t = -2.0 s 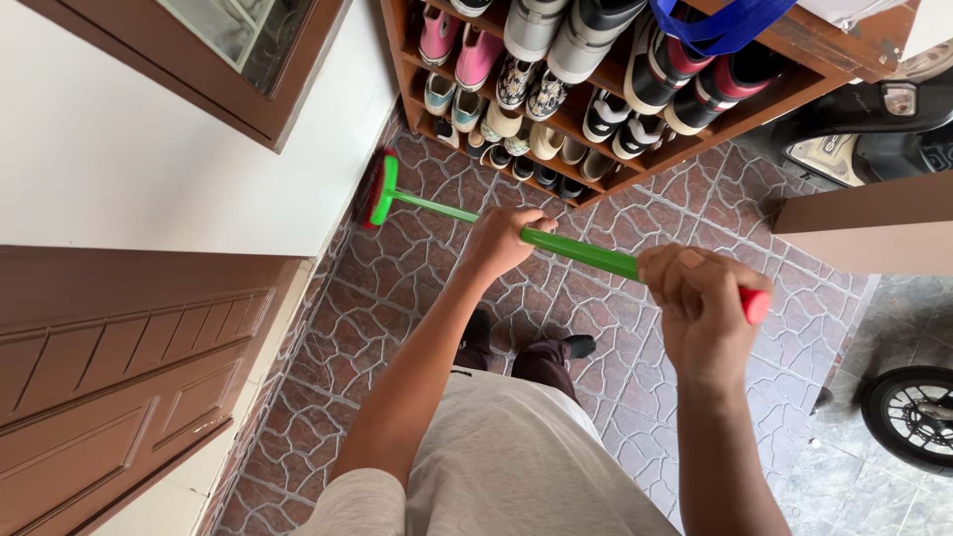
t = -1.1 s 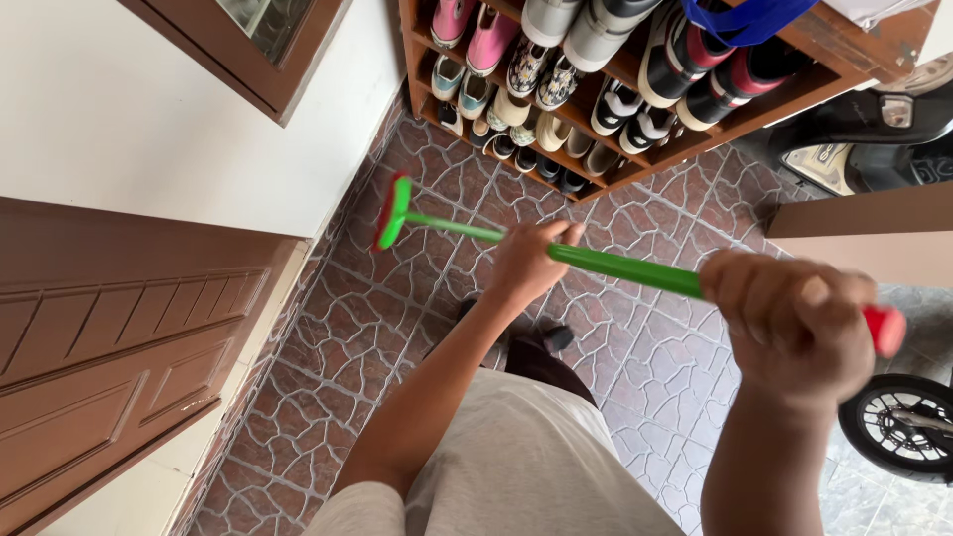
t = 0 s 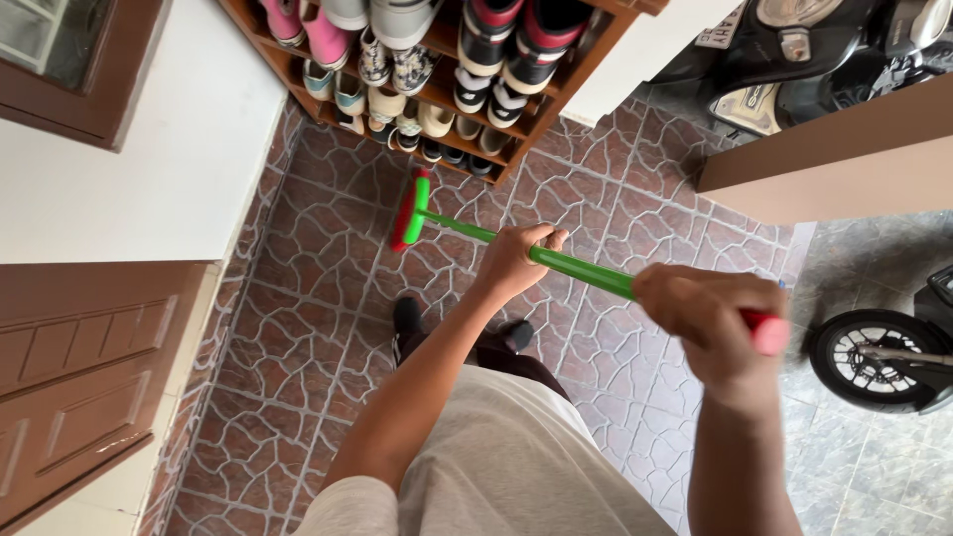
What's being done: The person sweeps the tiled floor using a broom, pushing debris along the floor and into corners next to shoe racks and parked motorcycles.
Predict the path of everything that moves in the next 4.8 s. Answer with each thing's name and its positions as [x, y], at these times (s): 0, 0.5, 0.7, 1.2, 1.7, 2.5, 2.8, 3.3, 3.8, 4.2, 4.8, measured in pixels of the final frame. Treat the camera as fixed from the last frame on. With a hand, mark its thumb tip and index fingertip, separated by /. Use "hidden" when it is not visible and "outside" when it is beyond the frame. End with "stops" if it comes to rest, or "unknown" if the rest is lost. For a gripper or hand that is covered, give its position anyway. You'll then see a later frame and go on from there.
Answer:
green broom with red bristles: [541, 256] [523, 247] [596, 254] [725, 263] [801, 251] [797, 128] [802, 70] [898, 19] [846, 3] [920, 35] [902, 60]
left hand: [564, 233]/[552, 246] [534, 229]/[522, 246] [603, 244]/[594, 251] [729, 247]/[727, 245] [777, 248]/[780, 241] [773, 146]/[791, 134] [778, 100]/[793, 87] [853, 84]/[825, 104] [821, 55]/[790, 70] [879, 91]/[834, 108] [863, 95]/[827, 107]
right hand: [682, 288]/[699, 339] [647, 275]/[637, 298] [753, 273]/[762, 315] [815, 364]/[866, 388] outside [925, 101]/[898, 136] [869, 55]/[855, 81] outside outside outside outside

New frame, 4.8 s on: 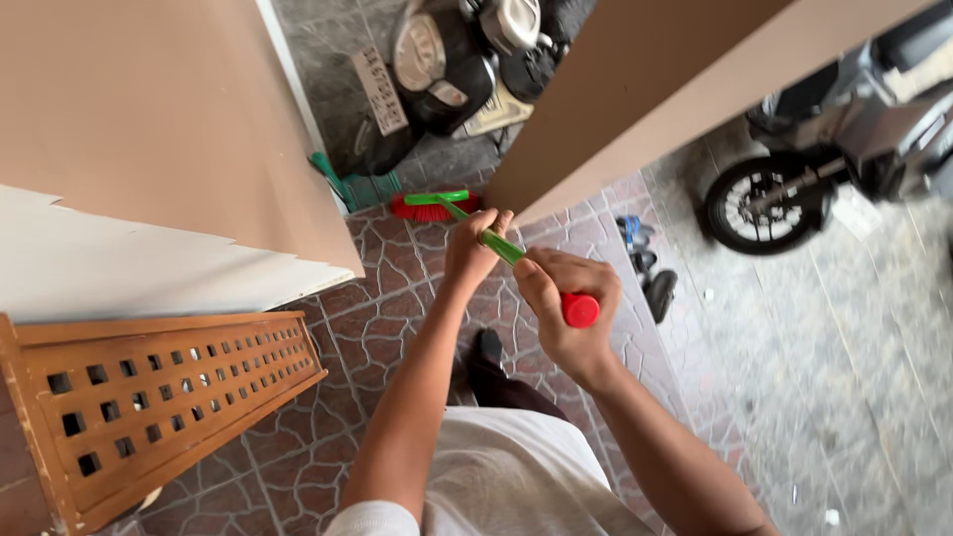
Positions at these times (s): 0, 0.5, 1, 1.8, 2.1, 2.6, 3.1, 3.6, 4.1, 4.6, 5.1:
green broom with red bristles: [490, 238] [575, 230] [561, 258] [426, 487] [454, 532] outside outside outside outside outside outside
left hand: [512, 215]/[497, 235] [571, 212]/[567, 219] [559, 226]/[557, 227] [429, 434]/[433, 433] [452, 448]/[452, 450] outside/[506, 532] outside outside [569, 471]/[561, 456] [589, 471]/[581, 467] outside
right hand: [534, 262]/[544, 303] [686, 89]/[682, 146] [615, 223]/[632, 270] [429, 436]/[476, 451] outside outside outside outside outside outside outside

